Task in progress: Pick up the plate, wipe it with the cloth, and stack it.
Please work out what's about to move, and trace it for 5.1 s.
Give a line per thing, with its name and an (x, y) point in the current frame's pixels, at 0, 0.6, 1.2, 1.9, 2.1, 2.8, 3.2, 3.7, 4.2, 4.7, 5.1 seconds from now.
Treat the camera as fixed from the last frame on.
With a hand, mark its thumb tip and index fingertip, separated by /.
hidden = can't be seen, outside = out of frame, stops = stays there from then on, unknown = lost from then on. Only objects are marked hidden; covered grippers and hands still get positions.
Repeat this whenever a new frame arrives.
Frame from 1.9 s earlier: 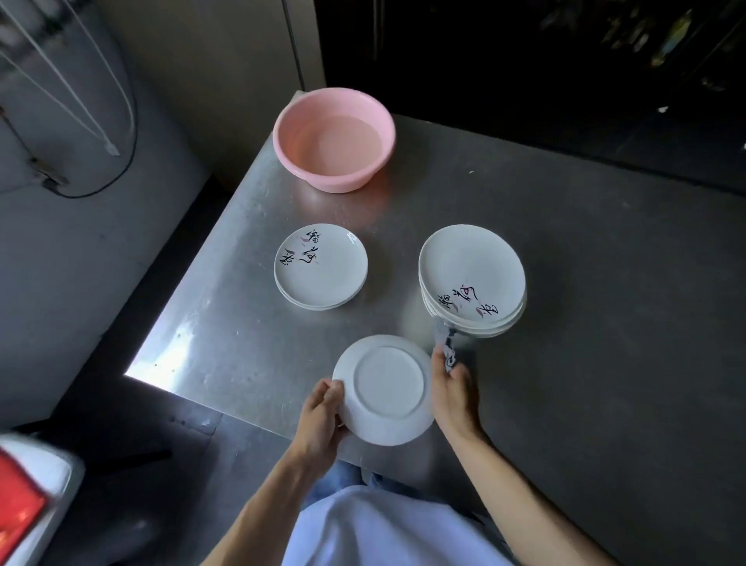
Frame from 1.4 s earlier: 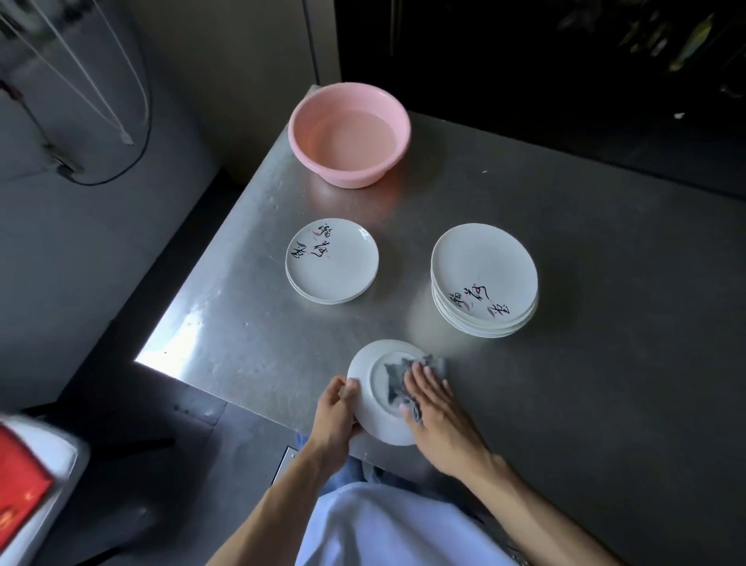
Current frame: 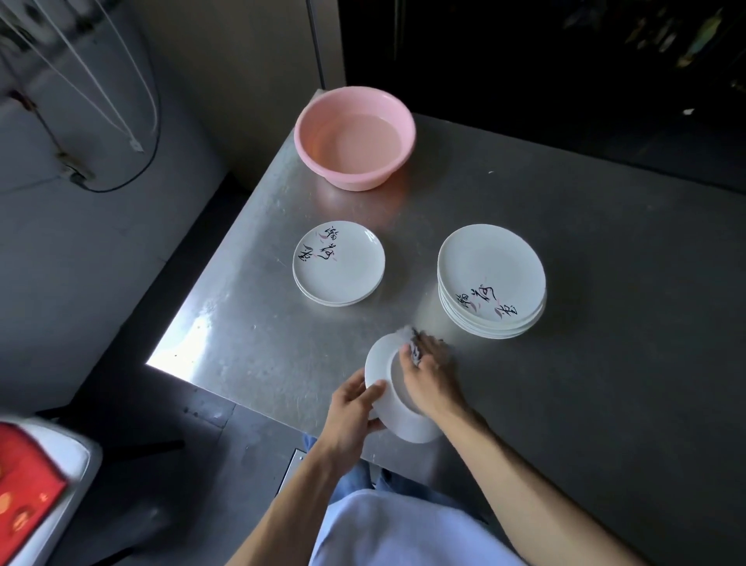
white plate with calligraphy: (407, 387) (405, 381) (410, 380) (405, 386) (398, 374) (396, 382) (411, 361) (422, 378) (412, 362) (354, 291) (452, 239)
grey cloth: (416, 347) (391, 350) (420, 342) (401, 348) (419, 338) (406, 385) (452, 338) (416, 361) (402, 351) (432, 372) (431, 372)
left hand: (382, 381)/(389, 368) (377, 373)/(391, 363) (371, 386)/(364, 373) (381, 369)/(390, 369) (374, 375)/(380, 373) (374, 374)/(397, 374) (360, 355)/(373, 360) (371, 369)/(391, 364) (358, 356)/(379, 354) (299, 308)/(322, 299) (397, 231)/(416, 233)
right hand: (408, 342)/(409, 324) (391, 360)/(383, 342) (410, 346)/(410, 338) (390, 360)/(388, 335) (417, 343)/(417, 328) (402, 423)/(400, 378) (438, 342)/(431, 334) (404, 383)/(394, 352) (391, 389)/(375, 349) (450, 388)/(432, 356) (439, 373)/(427, 358)

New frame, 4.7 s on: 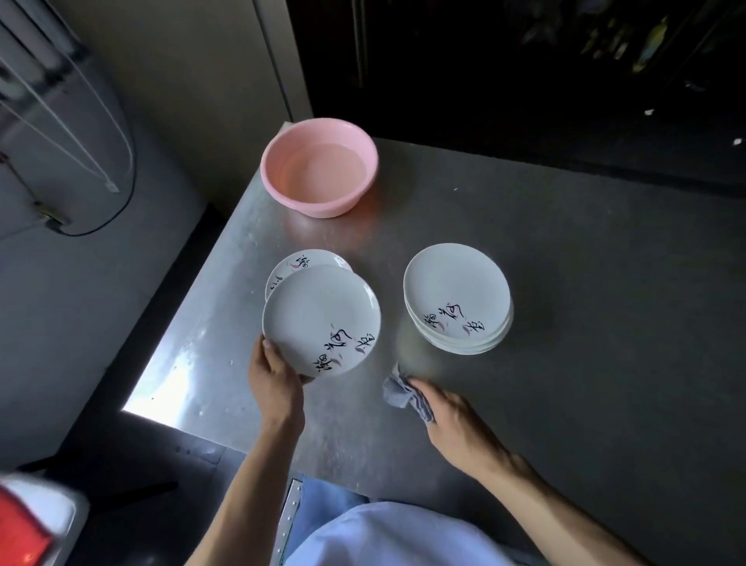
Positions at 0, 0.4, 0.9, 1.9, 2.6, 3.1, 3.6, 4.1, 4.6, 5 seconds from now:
white plate with calligraphy: (322, 321) (413, 262) (439, 268) (450, 289) stops
white plate with calligraphy: (308, 284) (308, 284) (308, 284) (308, 284) (314, 301) (352, 372) (395, 417) (400, 421) (408, 425) (397, 410)
grey cloth: (407, 394) (405, 395) (414, 404) (373, 329) (350, 310) (375, 348) (411, 408) (421, 402) (413, 398) (410, 383)
left hand: (268, 343)/(290, 332) (358, 260)/(377, 259) (394, 257)/(404, 257) (318, 289)/(317, 278) (263, 272)/(267, 287) (303, 343)/(323, 332) (345, 401)/(362, 388) (351, 406)/(361, 390) (363, 412)/(376, 394) (358, 420)/(360, 419)
right hand: (425, 409)/(405, 378) (411, 396)/(400, 381) (421, 383)/(424, 398) (386, 310)/(374, 310) (356, 291)/(343, 302) (358, 353)/(352, 336) (391, 418)/(396, 390) (407, 400)/(419, 385) (388, 399)/(399, 377) (391, 385)/(407, 373)

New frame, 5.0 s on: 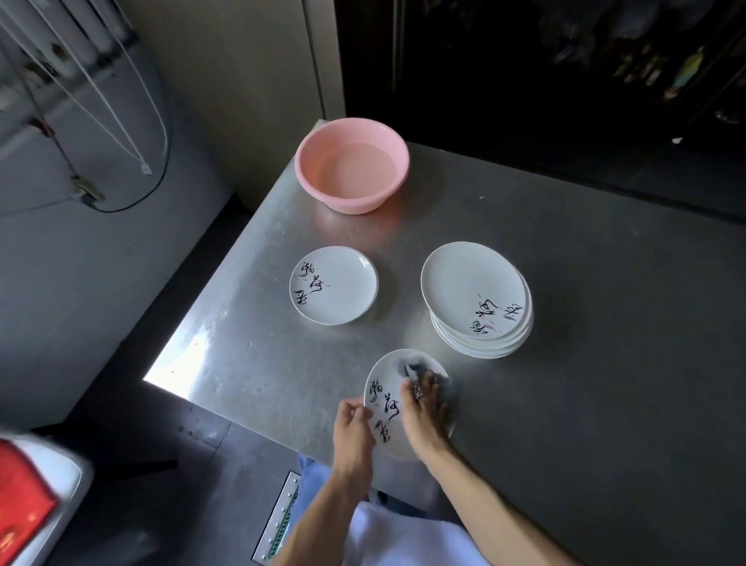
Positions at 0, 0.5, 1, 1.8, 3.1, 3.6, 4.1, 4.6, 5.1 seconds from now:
white plate with calligraphy: (409, 405) (419, 419) (417, 418) (421, 409) (406, 397) (405, 406) (401, 407) (411, 400) (407, 398)
grey cloth: (424, 380) (390, 384) (391, 385) (392, 383) (429, 373) (427, 383) (388, 377) (417, 381) (471, 379)
left hand: (372, 410)/(373, 410) (390, 423)/(403, 409) (380, 423)/(373, 423) (384, 407)/(374, 407) (380, 413)/(392, 389) (373, 415)/(387, 392) (376, 400)/(366, 410) (374, 386)/(406, 375) (366, 387)/(381, 383)
right hand: (406, 380)/(421, 371) (385, 395)/(386, 370) (395, 380)/(383, 369) (389, 388)/(384, 370) (412, 372)/(421, 360) (407, 388)/(422, 370) (378, 382)/(381, 364) (400, 382)/(387, 383) (447, 377)/(442, 377)

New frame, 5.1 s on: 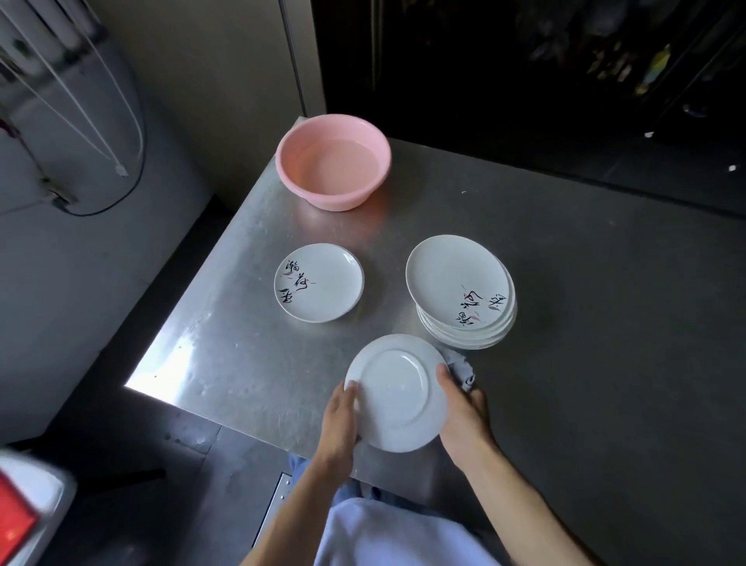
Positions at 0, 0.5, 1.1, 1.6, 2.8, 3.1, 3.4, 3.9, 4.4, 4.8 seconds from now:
white plate with calligraphy: (396, 392) (398, 411) (401, 404) (392, 401) (399, 395) (399, 394) (381, 389) (394, 397) (388, 391) (384, 376)
grey cloth: (459, 370) (410, 375) (395, 382) (395, 357) (405, 350) (383, 356) (386, 348) (370, 367) (379, 353) (405, 341)
left hand: (356, 382)/(370, 379) (362, 396)/(379, 404) (360, 386)/(382, 386) (370, 383)/(384, 378) (379, 399)/(390, 391) (381, 393)/(392, 390) (363, 381)/(370, 381) (378, 394)/(387, 387) (373, 380)/(382, 372) (370, 381)/(371, 372)
right hand: (435, 369)/(431, 370) (402, 380)/(406, 360) (372, 399)/(377, 369) (388, 366)/(384, 340) (400, 352)/(399, 336) (386, 367)/(380, 344) (383, 355)/(374, 330) (365, 386)/(355, 365) (375, 369)/(370, 347) (401, 350)/(404, 330)

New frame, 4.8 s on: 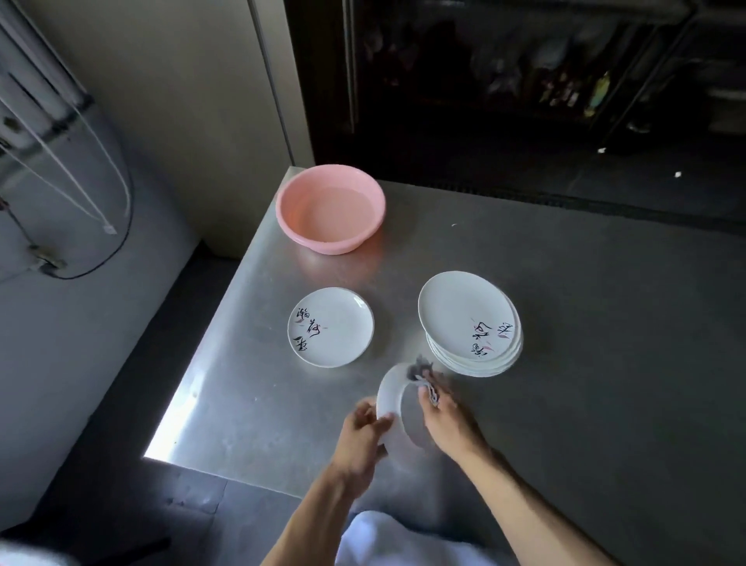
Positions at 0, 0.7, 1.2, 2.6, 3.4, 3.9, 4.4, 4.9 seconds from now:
white plate with calligraphy: (410, 414) (412, 424) (413, 419) (401, 429) (405, 414) (396, 409) (341, 359) (449, 302)
grey cloth: (424, 377) (398, 384) (417, 382) (413, 390) (446, 384) (403, 382) (419, 415) (428, 422)
left hand: (398, 422)/(396, 412) (400, 429)/(411, 414) (401, 411)/(411, 399) (388, 411)/(392, 407) (362, 396)/(378, 405) (351, 382)/(372, 387) (294, 344)/(316, 355) (402, 275)/(419, 286)
right hand: (422, 386)/(420, 366) (396, 389)/(390, 371) (408, 385)/(403, 360) (405, 396)/(403, 376) (436, 378)/(431, 385) (388, 392)/(392, 370) (419, 420)/(413, 404) (427, 399)/(425, 415)

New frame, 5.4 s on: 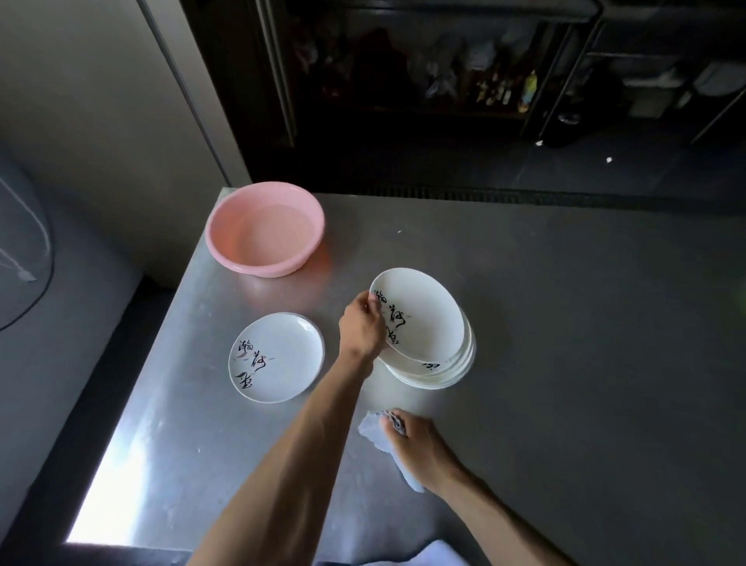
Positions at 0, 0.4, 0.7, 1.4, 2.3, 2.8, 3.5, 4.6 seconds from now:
white plate with calligraphy: (276, 357) (276, 357) (276, 357) (276, 357) (275, 385) (350, 449) (363, 455) (358, 450)
grey cloth: (388, 439) (388, 437) (386, 435) (330, 408) (330, 366) (344, 457) (360, 473) (385, 427)
left hand: (372, 291)/(385, 300) (363, 307)/(373, 318) (363, 322)/(374, 331) (239, 389)/(246, 388) (231, 397)/(230, 373) (306, 451)/(316, 427) (315, 457)/(307, 427) (322, 474)/(328, 452)
right hand: (389, 417)/(395, 438) (389, 409)/(404, 433) (386, 405)/(391, 432) (325, 386)/(321, 400) (326, 368)/(332, 349) (313, 477)/(314, 447) (344, 497)/(334, 468) (355, 426)/(374, 410)

